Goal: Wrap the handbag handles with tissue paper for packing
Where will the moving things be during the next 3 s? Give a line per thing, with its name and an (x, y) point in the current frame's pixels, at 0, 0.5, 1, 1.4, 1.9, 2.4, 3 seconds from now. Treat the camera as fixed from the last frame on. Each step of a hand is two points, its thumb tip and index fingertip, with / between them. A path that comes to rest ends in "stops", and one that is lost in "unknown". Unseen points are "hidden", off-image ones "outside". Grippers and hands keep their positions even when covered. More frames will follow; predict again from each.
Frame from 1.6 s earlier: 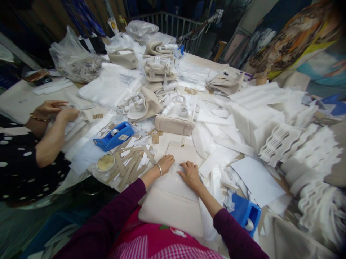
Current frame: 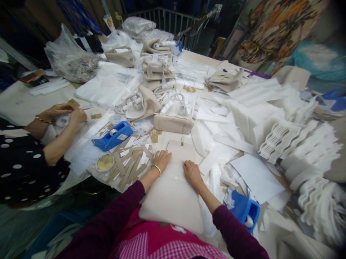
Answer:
beige flap handbag: (173, 189) (172, 190) (174, 192) (172, 201) (172, 203) (172, 204) (173, 201)
left hand: (167, 161)/(172, 157) (176, 187)/(182, 171) (176, 188)/(181, 173) (175, 188)/(178, 179) (168, 193)/(167, 172) (168, 194)/(162, 167) (168, 195)/(161, 167)
right hand: (184, 166)/(185, 167) (193, 160)/(189, 154) (180, 146)/(183, 147) (173, 176)/(175, 175) (173, 186)/(179, 187) (171, 188)/(177, 188) (175, 188)/(176, 189)

